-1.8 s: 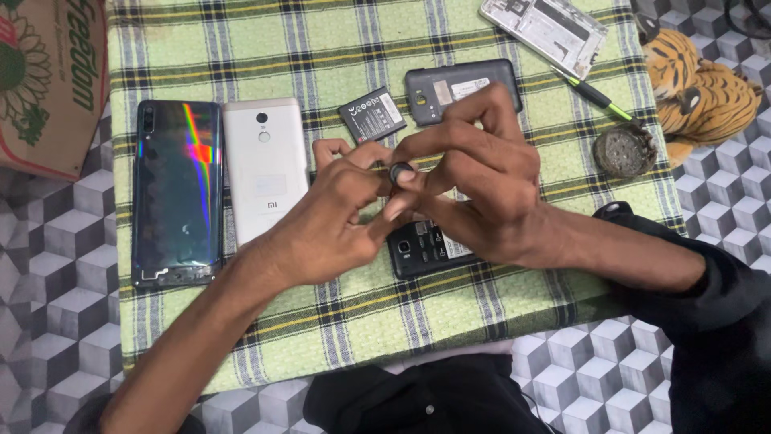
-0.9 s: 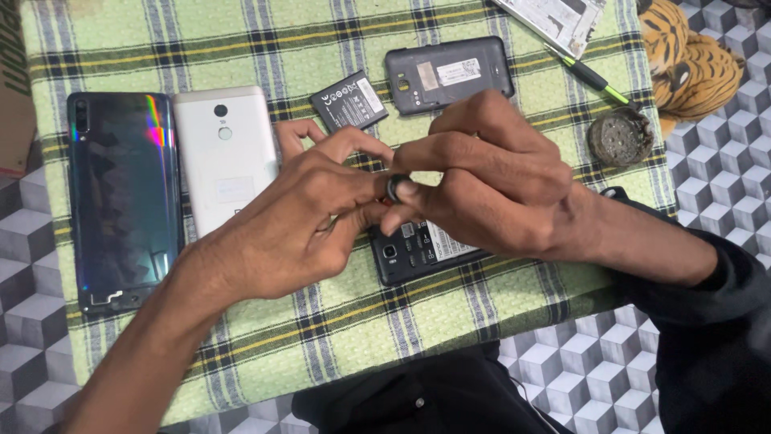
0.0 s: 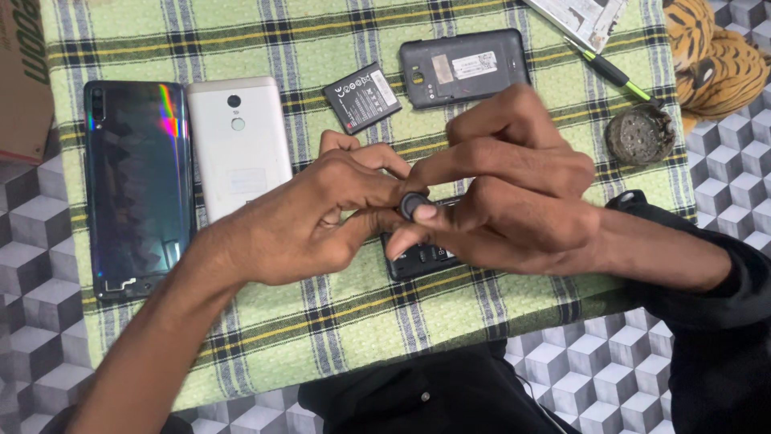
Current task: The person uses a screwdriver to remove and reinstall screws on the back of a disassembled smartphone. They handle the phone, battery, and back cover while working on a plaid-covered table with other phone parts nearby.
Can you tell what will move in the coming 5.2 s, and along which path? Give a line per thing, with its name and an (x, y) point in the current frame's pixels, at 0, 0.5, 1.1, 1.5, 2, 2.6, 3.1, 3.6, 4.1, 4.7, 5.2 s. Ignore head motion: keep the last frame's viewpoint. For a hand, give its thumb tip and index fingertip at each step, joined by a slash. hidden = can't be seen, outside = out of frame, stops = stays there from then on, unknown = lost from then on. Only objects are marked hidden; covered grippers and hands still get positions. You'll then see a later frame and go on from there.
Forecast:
orange and black screwdriver: (411, 207) (397, 154) (484, 121) (649, 127) (570, 163) (574, 191) (557, 208) (559, 210) (559, 209) (552, 187) (544, 190)
black phone with its back removed: (441, 240) (430, 208) (433, 201) (433, 201) (417, 201) (414, 210) (415, 216) (421, 217) (427, 213) (431, 204) (428, 204)
left hand: (369, 231)/(405, 252) (391, 186)/(412, 168) (381, 178)/(374, 130) (297, 222)/(353, 179) (429, 250)/(460, 217) (460, 239)/(460, 223) (464, 249)/(466, 227) (464, 251)/(471, 232) (472, 248)/(476, 226) (516, 249)/(507, 192) (500, 234)/(524, 189)
right hand: (410, 230)/(462, 219) (390, 179)/(431, 163) (522, 93)/(561, 49) (709, 122)/(711, 102) (565, 158)/(605, 128) (551, 194)/(635, 163) (538, 213)/(602, 191) (536, 210)/(594, 188) (535, 209)/(601, 182) (538, 179)/(585, 152) (568, 174)/(580, 168)

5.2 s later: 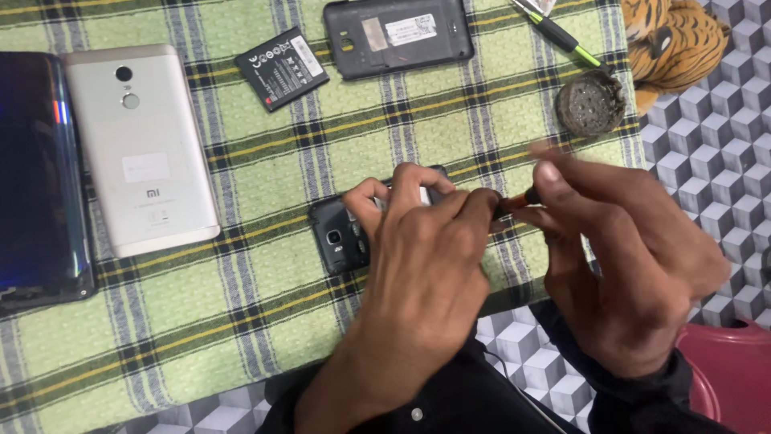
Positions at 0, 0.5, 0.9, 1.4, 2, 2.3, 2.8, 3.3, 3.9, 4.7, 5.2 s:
orange and black screwdriver: (508, 205) (516, 189) (520, 220) (504, 218) (498, 224) hidden hidden hidden (673, 172) (581, 282) (602, 107)
left hand: (463, 252)/(489, 201) (472, 240)/(498, 191) (482, 248)/(500, 185) (432, 223)/(406, 186) (439, 189)/(422, 169) (423, 198)/(426, 185) (427, 213)/(432, 186) (409, 217)/(435, 177) (423, 245)/(434, 224) (480, 267)/(468, 229) (464, 241)/(436, 168)
right hand: (534, 185)/(547, 180) (522, 174)/(544, 193) (545, 216)/(562, 232) (520, 199)/(544, 226) (540, 255)/(521, 244) (539, 240)/(558, 253) (557, 244)/(552, 244) (529, 227)/(574, 246) (636, 186)/(628, 149) (549, 279)/(573, 245) (555, 114)/(689, 44)

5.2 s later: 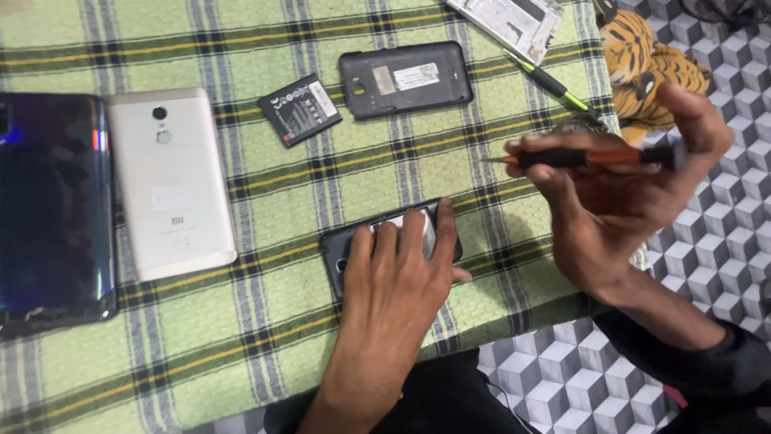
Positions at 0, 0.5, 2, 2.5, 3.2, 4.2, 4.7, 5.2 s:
orange and black screwdriver: (584, 157) (510, 159) (505, 190) (504, 204) (496, 190) (473, 173) (461, 184) (472, 164)
black phone with its back removed: (390, 250) (386, 258) (379, 271) (381, 269) (381, 271) (384, 247) (384, 247) (392, 239)
left hand: (463, 275)/(436, 205) (462, 274)/(432, 221) (446, 295)/(435, 244) (446, 289)/(436, 234) (444, 293)/(435, 236) (459, 284)/(399, 286) (427, 208)/(420, 129) (452, 204)/(430, 195)
right hand: (544, 160)/(654, 108) (485, 172)/(564, 113) (489, 201)/(552, 158) (507, 243)/(509, 185) (497, 214)/(542, 151) (456, 194)/(513, 148) (447, 181)/(469, 142) (475, 141)/(491, 132)

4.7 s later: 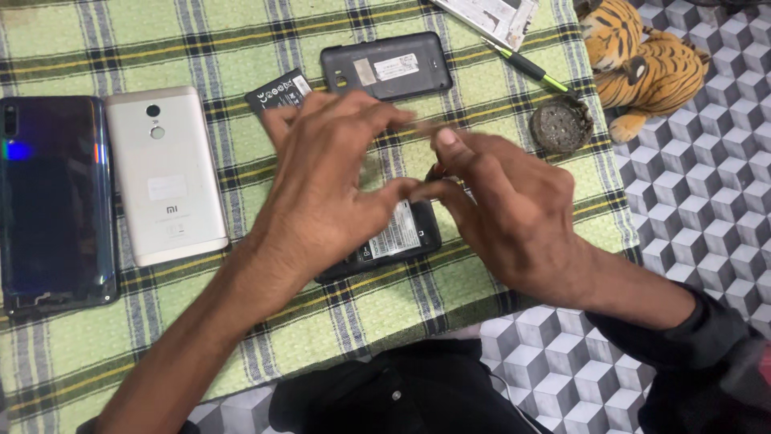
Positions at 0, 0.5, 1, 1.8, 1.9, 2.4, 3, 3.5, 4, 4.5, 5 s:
orange and black screwdriver: (441, 171) (448, 149) (469, 143) (496, 178) (495, 205) (444, 256) (420, 256) (420, 266) (421, 259) (428, 259) (400, 271)
black phone with its back removed: (373, 237) (381, 230) (376, 237) (382, 233) (385, 233) (408, 228) (409, 226) (406, 226) (408, 226) (409, 226) (415, 226)
left hand: (413, 198)/(403, 122) (438, 193)/(417, 186) (423, 218)/(415, 191) (343, 266)/(353, 227) (343, 264)/(352, 223) (361, 260)/(385, 189) (355, 256)/(363, 208) (358, 259)/(369, 205) (357, 262)/(356, 214) (358, 262)/(366, 208) (358, 267)/(376, 195)
right hand: (428, 170)/(444, 129) (450, 128)/(463, 118) (471, 144)/(470, 110) (460, 189)/(529, 128) (477, 219)/(537, 138) (496, 229)/(411, 262) (461, 228)/(396, 265) (450, 247)/(400, 269) (456, 237)/(399, 272) (467, 229)/(402, 265) (408, 299)/(402, 258)

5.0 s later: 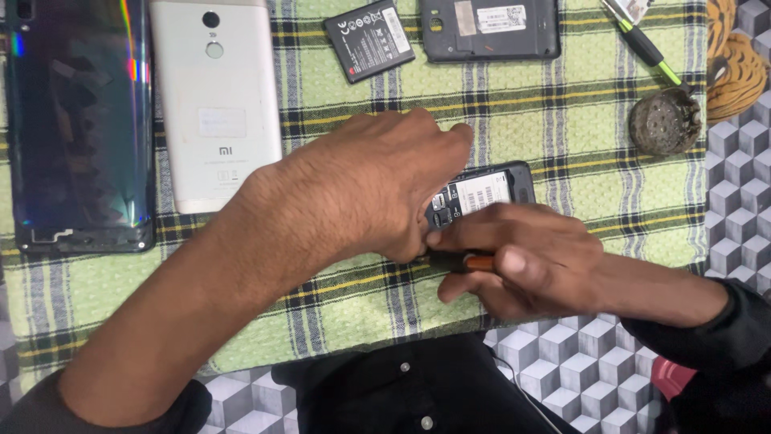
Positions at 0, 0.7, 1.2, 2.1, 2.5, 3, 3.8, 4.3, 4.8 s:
orange and black screwdriver: (467, 262) (466, 278) hidden hidden hidden hidden hidden hidden hidden
left hand: (401, 243)/(428, 167) (412, 251)/(431, 174) (414, 238)/(414, 177) (424, 219)/(412, 174) (414, 245)/(396, 181) (399, 217)/(394, 178) (407, 236)/(390, 181) stops
right hand: (455, 286)/(498, 256) (505, 281)/(479, 271) (500, 261)/(494, 237) (484, 267)/(492, 264) (519, 266)/(495, 239) (511, 250)/(531, 251) (521, 270)/(492, 249) (492, 264)/(422, 231) (489, 258)/(491, 254)

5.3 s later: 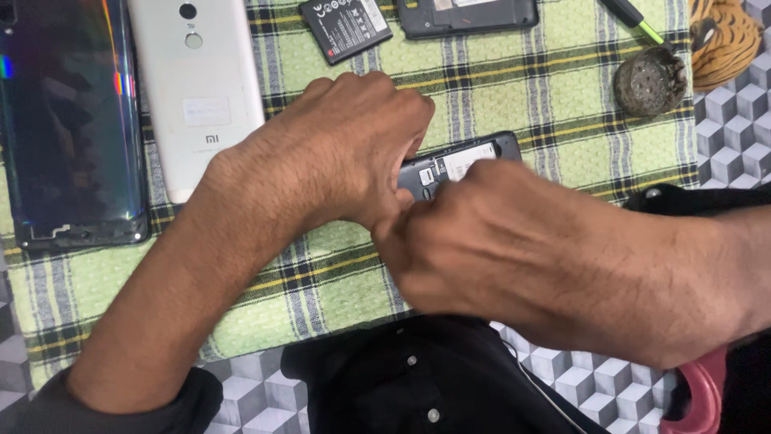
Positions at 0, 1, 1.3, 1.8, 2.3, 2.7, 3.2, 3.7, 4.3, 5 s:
orange and black screwdriver: hidden hidden hidden hidden hidden hidden hidden (441, 204) (431, 233) (440, 215)
left hand: (397, 220)/(382, 164) (398, 206)/(365, 159) (384, 194)/(354, 165) (327, 241)/(331, 179) (395, 248)/(362, 240) (430, 259)/(372, 220) (406, 226)/(413, 220) (407, 224)/(421, 215) (392, 252)/(422, 235) (400, 251)/(432, 235)
right hand: (468, 240)/(456, 223) (500, 245)/(512, 255) (482, 220)/(516, 236) (418, 230)/(450, 230) (325, 254)/(280, 125) (346, 292)/(339, 136) (415, 240)/(424, 209) (427, 211)/(463, 206) (433, 255)/(466, 244) (430, 239)/(477, 213)

